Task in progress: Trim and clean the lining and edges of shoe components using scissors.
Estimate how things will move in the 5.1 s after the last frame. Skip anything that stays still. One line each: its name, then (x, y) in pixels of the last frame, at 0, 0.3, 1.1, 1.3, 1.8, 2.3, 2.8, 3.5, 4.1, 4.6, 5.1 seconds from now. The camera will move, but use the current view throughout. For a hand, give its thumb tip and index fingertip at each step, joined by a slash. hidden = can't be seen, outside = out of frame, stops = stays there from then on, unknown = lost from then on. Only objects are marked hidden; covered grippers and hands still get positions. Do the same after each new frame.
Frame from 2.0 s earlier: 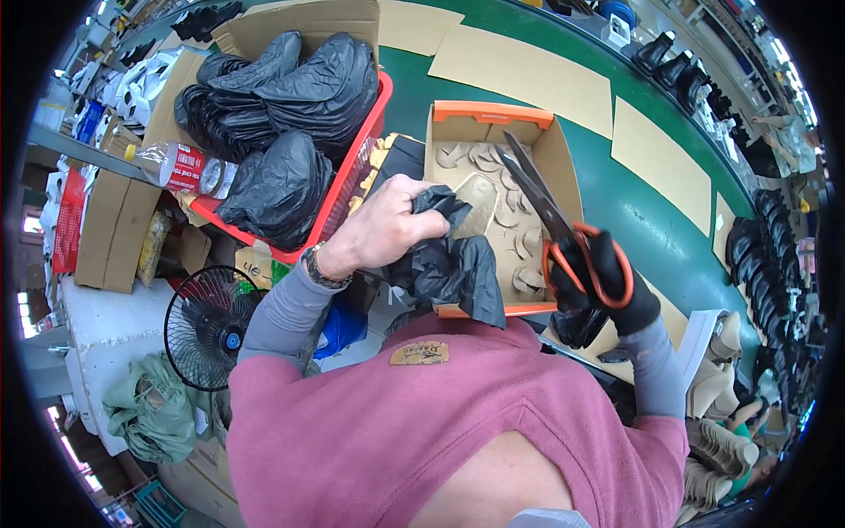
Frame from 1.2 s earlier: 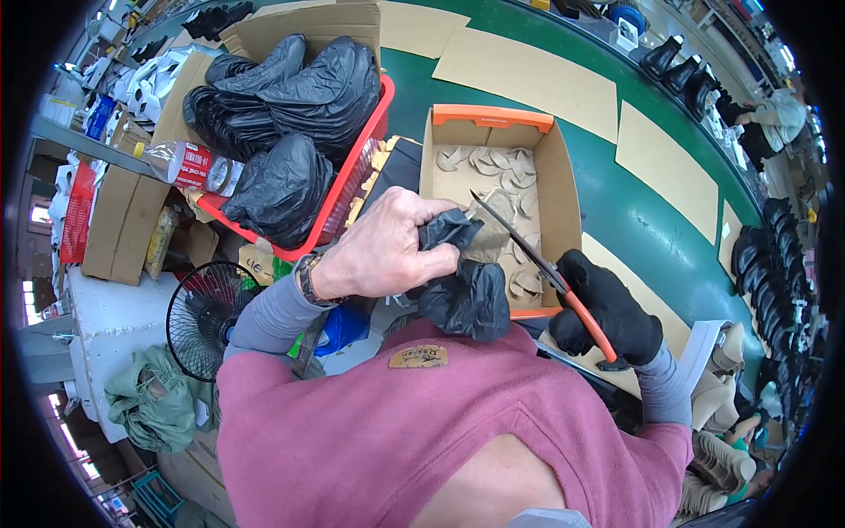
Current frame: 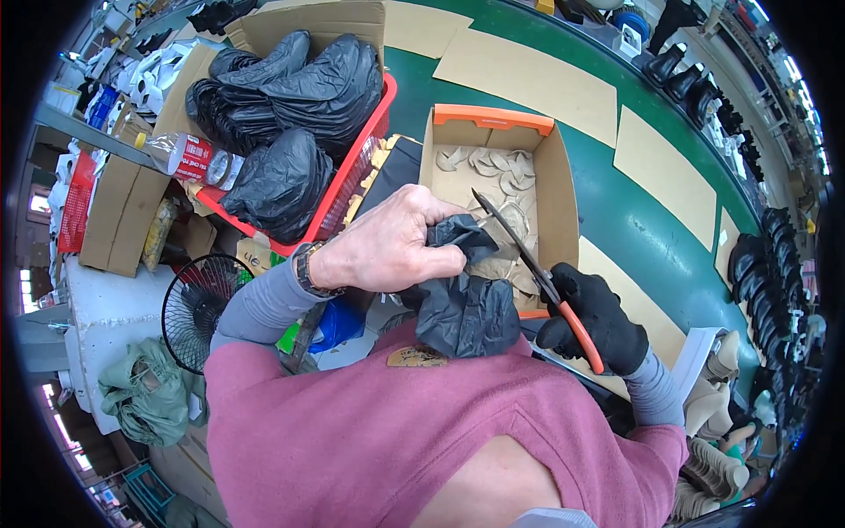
orange-handled scissors: (544, 284) (545, 287) (538, 281) (537, 274) (529, 266) hidden hidden hidden (490, 255) stops
insole with black fabric lining: (473, 280) (469, 285) (468, 284) (472, 289) (465, 271) (499, 219) (532, 244) (541, 192) (514, 196) (529, 209) (509, 175)
left hand: (456, 261)/(451, 258) (451, 258)/(442, 259) (457, 257)/(457, 252) (462, 264)/(456, 263) (459, 231)/(465, 240) (482, 206)/(493, 150) (452, 224)/(527, 109) (454, 182)/(468, 95) (471, 125)/(482, 144) (479, 182)/(501, 124) (471, 150)/(463, 82)
right hand: (530, 345)/(554, 302) (528, 343)/(558, 306) (523, 338)/(545, 304) (538, 327)/(539, 294) (541, 321)/(539, 311) (521, 246)/(514, 218) (544, 232)/(508, 188) (685, 200)/(692, 132) (516, 217)/(518, 158) (541, 249)/(538, 172) (515, 250)/(510, 220)

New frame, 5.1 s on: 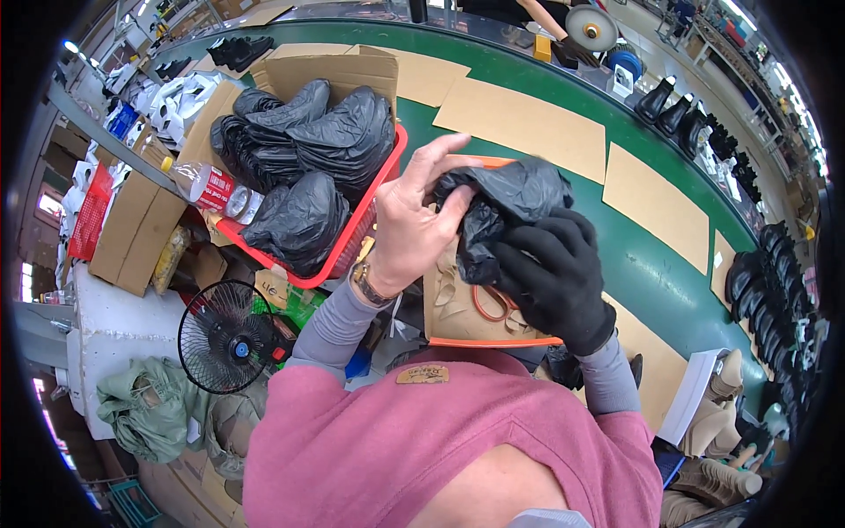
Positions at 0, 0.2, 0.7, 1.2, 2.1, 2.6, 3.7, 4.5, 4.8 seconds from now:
insole with black fabric lining: (502, 214) (518, 240) (492, 220) (494, 235) (463, 234) (383, 212) (286, 196) (295, 202) (299, 206)
left hand: (470, 194)/(462, 136) (496, 221)/(499, 189) (486, 215)/(483, 182) (467, 210)/(488, 190) (443, 228)/(437, 167) (336, 235)/(341, 203) (214, 217)/(258, 216) (264, 235)/(254, 213) (266, 232)/(262, 221)
right hand: (510, 279)/(503, 252) (542, 229)/(577, 188) (516, 244)/(519, 196) (526, 256)/(529, 203) (510, 256)/(490, 218) (447, 249)/(468, 152) (302, 149)/(299, 141) (312, 153)/(310, 152) (313, 159)/(316, 153)

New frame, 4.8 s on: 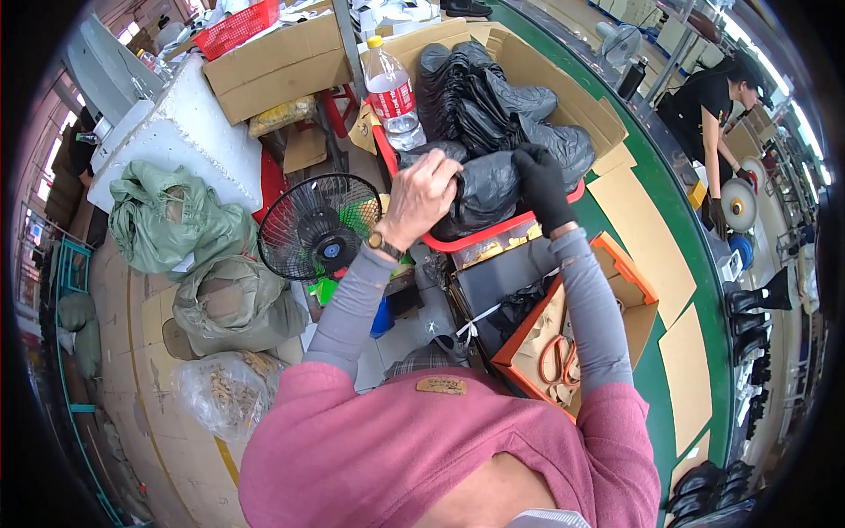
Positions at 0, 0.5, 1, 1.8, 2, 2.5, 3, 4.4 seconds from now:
insole with black fabric lining: (485, 181) (473, 191) (469, 184) (464, 184) (466, 187) (482, 188) (474, 202) (477, 195)
left hand: (448, 179)/(456, 169) (469, 207)/(463, 184) (472, 218)/(432, 142) (454, 216)/(416, 158) (459, 224)/(425, 162) (450, 227)/(445, 185) (445, 223)/(442, 195) (632, 344)/(662, 327)
right hand: (515, 153)/(515, 149) (503, 169)/(507, 164) (495, 180)/(503, 156) (442, 203)/(442, 167) (432, 225)/(441, 170) (433, 248)/(442, 176) (445, 249)/(476, 184) (623, 422)/(636, 409)

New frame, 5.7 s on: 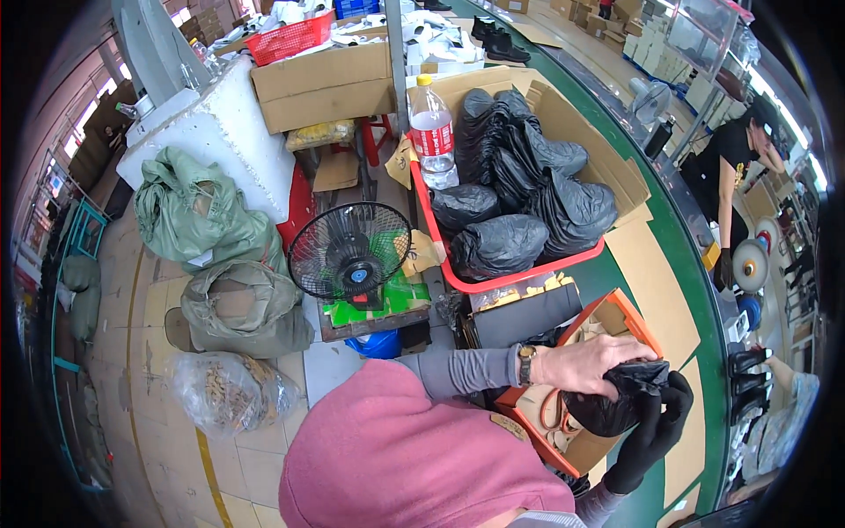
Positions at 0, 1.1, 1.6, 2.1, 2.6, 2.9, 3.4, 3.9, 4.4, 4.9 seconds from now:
orange-handled scissors: (558, 414) (558, 414) (558, 414) (558, 414) hidden hidden hidden (556, 404) (562, 399) (613, 399)
insole with black fabric lining: (618, 396) (626, 386) (597, 408) (614, 385) (629, 366) (619, 360) (618, 354) (606, 348) (586, 363) (588, 349)
left hand: (616, 401)/(657, 355) (610, 351)/(629, 341) (589, 397)/(617, 377) (606, 349)/(634, 333) (611, 353)/(644, 331) (615, 347)/(628, 330) (612, 372)/(629, 325) (598, 359)/(613, 320) (584, 368)/(602, 336) (585, 352)/(603, 319)
right hand: (656, 395)/(660, 391) (669, 426)/(682, 415) (629, 396)/(627, 388) (647, 398)/(666, 374) (593, 384)/(610, 373) (603, 397)/(652, 383) (591, 400)/(616, 388) (559, 402)/(560, 402) (564, 403)/(570, 393) (593, 418)/(586, 422)

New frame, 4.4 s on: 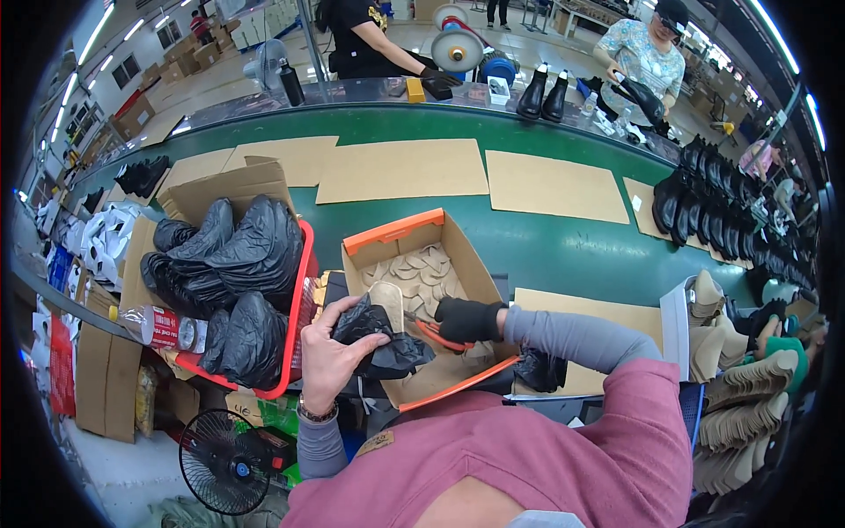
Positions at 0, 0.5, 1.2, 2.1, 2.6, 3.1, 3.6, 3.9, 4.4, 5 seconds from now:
orange-handled scissors: (438, 335) (448, 304) (468, 330) (465, 339) (461, 345) (463, 344) (463, 345) (461, 347) (458, 349) (442, 350)
insole with black fabric lining: (382, 333) (362, 331) (374, 340) (379, 347) (381, 354) (380, 354) (384, 360) (387, 360) (384, 363) (385, 367)
left hand: (385, 337)/(363, 304) (363, 336)/(341, 301) (374, 345)/(350, 310) (382, 350)/(359, 314) (384, 356)/(365, 322) (388, 362)/(366, 307) (371, 362)/(360, 329) (371, 346)/(359, 331) (364, 344)/(353, 327) (371, 347)/(367, 327)
right hand: (444, 335)/(437, 324) (453, 338)/(460, 338) (493, 374)/(486, 345) (478, 381)/(489, 357) (475, 384)/(483, 355) (477, 389)/(488, 363) (479, 379)/(488, 358) (479, 382)/(483, 357) (474, 394)/(486, 369) (461, 387)/(468, 367)

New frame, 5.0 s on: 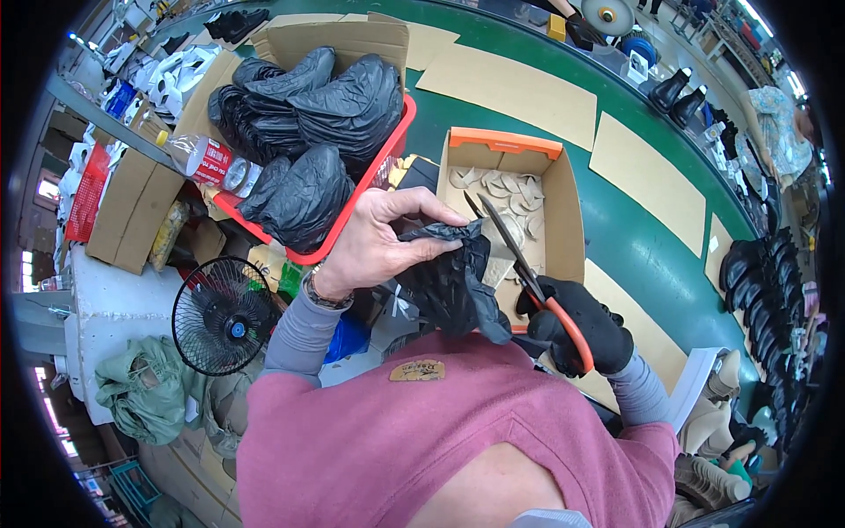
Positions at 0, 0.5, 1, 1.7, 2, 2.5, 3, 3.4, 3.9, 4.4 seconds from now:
orange-handled scissors: (532, 284) (527, 283) (521, 285) (505, 273) stops
insole with black fabric lining: (458, 275) (456, 277) (469, 287) (480, 277) (508, 300) (504, 216) (525, 211) (508, 220) (535, 214) (524, 190)
left hand: (452, 246)/(460, 222) (457, 244)/(462, 219) (473, 248)/(482, 230) (471, 261)/(500, 225) (493, 274)/(523, 186) (454, 210)/(494, 176) (493, 234)/(489, 139) (465, 220)/(510, 202) (520, 240)/(520, 175) (461, 226)/(462, 165)
right hand: (524, 332)/(531, 313) (518, 344)/(518, 330) (521, 339)/(512, 323) (539, 213)/(488, 216) (539, 260)/(514, 237) (659, 273)/(685, 222) (542, 236)/(547, 197) (519, 294)/(518, 243) (537, 239)/(538, 200) (542, 209)/(525, 180)

